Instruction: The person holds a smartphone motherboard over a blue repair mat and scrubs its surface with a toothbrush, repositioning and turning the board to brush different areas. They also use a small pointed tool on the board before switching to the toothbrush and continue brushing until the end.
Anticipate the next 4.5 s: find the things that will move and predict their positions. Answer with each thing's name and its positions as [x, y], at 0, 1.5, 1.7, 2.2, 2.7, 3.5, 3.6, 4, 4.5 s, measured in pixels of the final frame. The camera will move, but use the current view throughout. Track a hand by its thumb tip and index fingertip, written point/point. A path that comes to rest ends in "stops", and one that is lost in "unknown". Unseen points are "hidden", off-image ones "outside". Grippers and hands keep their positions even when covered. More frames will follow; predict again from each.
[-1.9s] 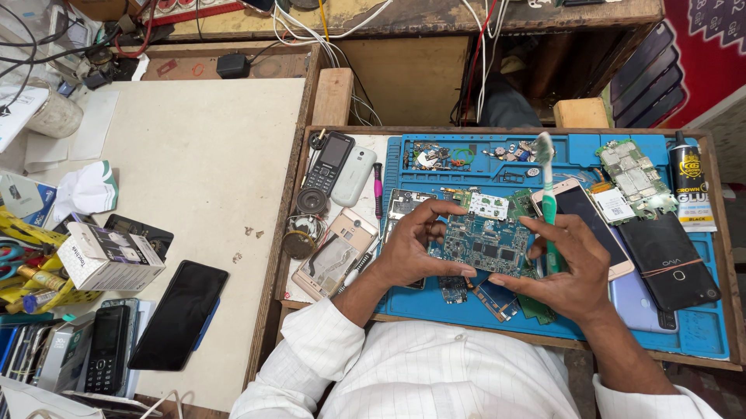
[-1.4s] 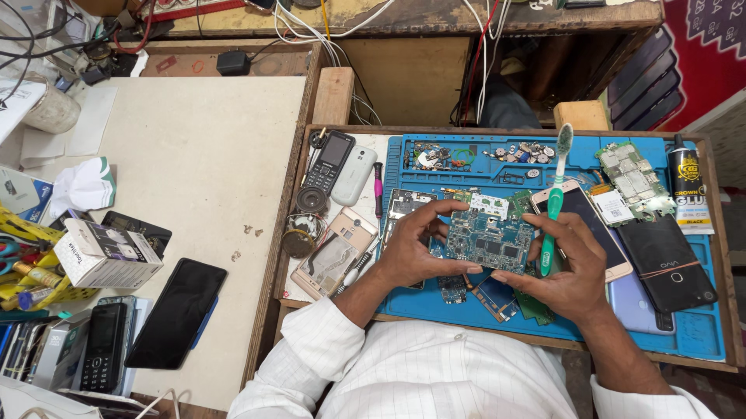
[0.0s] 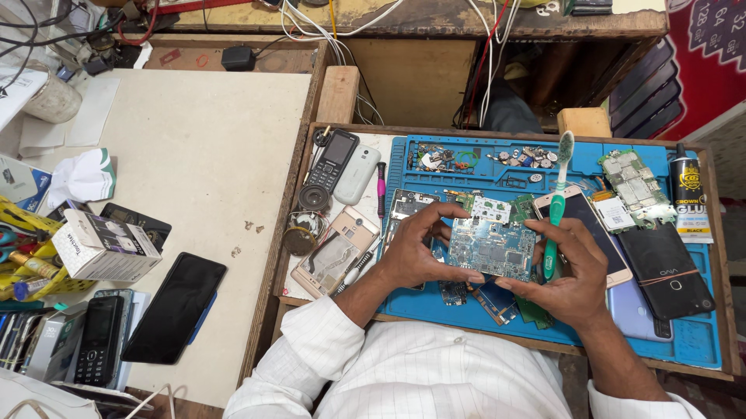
left hand: [474, 280]/[467, 215] [474, 279]/[469, 216] [474, 277]/[469, 214] [473, 276]/[468, 214] [474, 275]/[468, 210] [497, 391]/[519, 332] outside/[544, 397] outside [543, 330]/[530, 304]
right hand: [500, 285]/[528, 224] [502, 283]/[533, 224] [502, 281]/[532, 223] [501, 279]/[532, 220] [500, 279]/[531, 220] [504, 280]/[528, 222] [503, 284]/[529, 222] [510, 271]/[535, 220] [520, 258]/[532, 224]

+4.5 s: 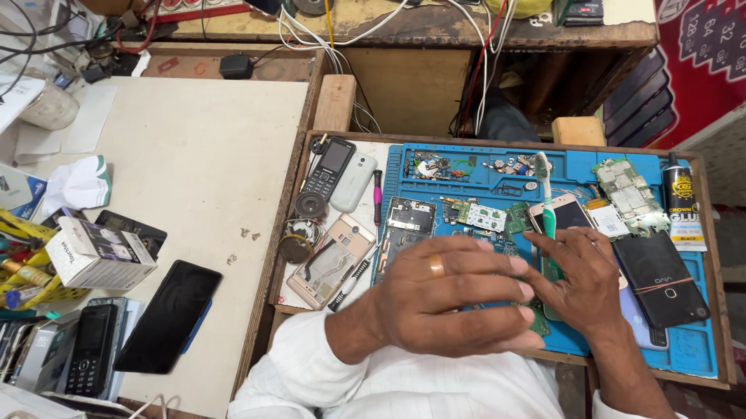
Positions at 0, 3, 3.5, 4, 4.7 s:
green and white toothbrush: [549, 219] [545, 254] [525, 237] [530, 228] [555, 230]
right hand: [516, 266]/[528, 232] [511, 304]/[529, 269] [486, 298]/[518, 250] [486, 293]/[522, 248] [495, 295]/[532, 245]

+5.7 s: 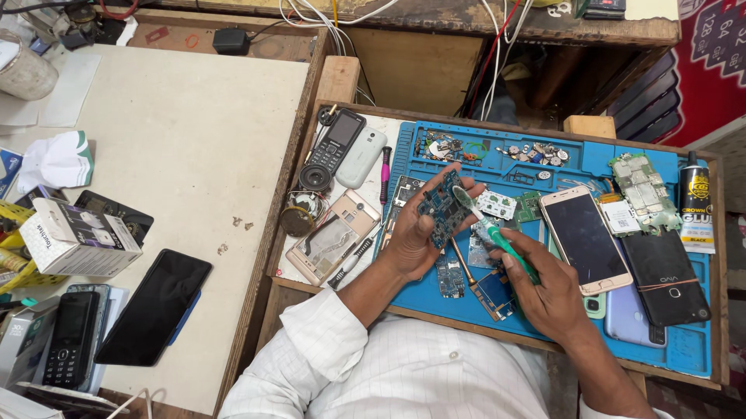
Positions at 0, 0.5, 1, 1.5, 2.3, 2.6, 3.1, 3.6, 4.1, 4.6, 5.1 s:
blue smartphone motherboard: [444, 209] [449, 207] [453, 217] [461, 225] [448, 209] [436, 199] [451, 216] [456, 220] [470, 242] [475, 248] [492, 254]
green and white toothbrush: [498, 236] [483, 262] [495, 246] [509, 232] [501, 231] [480, 263] [504, 231] [488, 254] [531, 211] [524, 209] [538, 208]
left hand: [424, 222]/[455, 166] [423, 232]/[463, 169] [429, 245]/[470, 173] [446, 266]/[469, 174] [437, 249]/[451, 162] [429, 233]/[430, 155] [423, 239]/[462, 171] [429, 245]/[475, 182] [424, 219]/[503, 220] [436, 228]/[504, 213] [447, 223]/[487, 195]
right hand: [507, 260]/[506, 230] [501, 272]/[490, 252] [509, 260]/[499, 247] [515, 256]/[511, 230] [513, 254]/[508, 228] [496, 278]/[485, 251] [514, 253]/[512, 225] [500, 269]/[496, 242] [529, 253]/[528, 229] [487, 285]/[516, 228] [494, 285]/[526, 230]

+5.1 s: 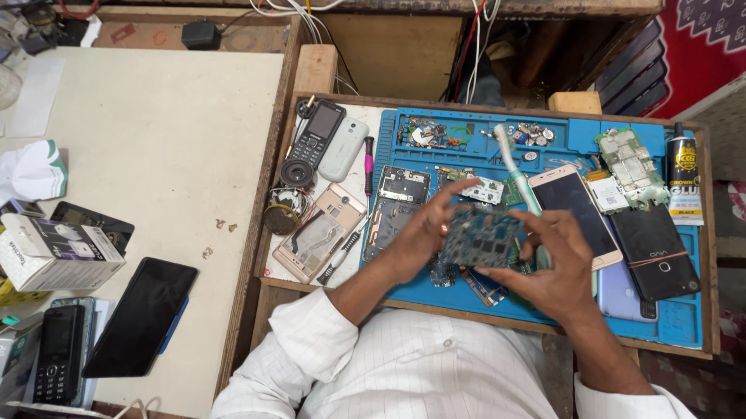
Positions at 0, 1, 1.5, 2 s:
blue smartphone motherboard: [480, 239] [481, 239] [517, 209] [509, 216]
green and white toothbrush: [525, 190] [527, 191] [587, 177] [572, 179]
left hand: [431, 210]/[473, 179] [462, 134]/[428, 113] [467, 161]/[460, 127] [468, 219]/[476, 193]
right hand: [484, 269]/[513, 212] [482, 273]/[516, 214] [517, 243]/[563, 193] [509, 249]/[556, 198]

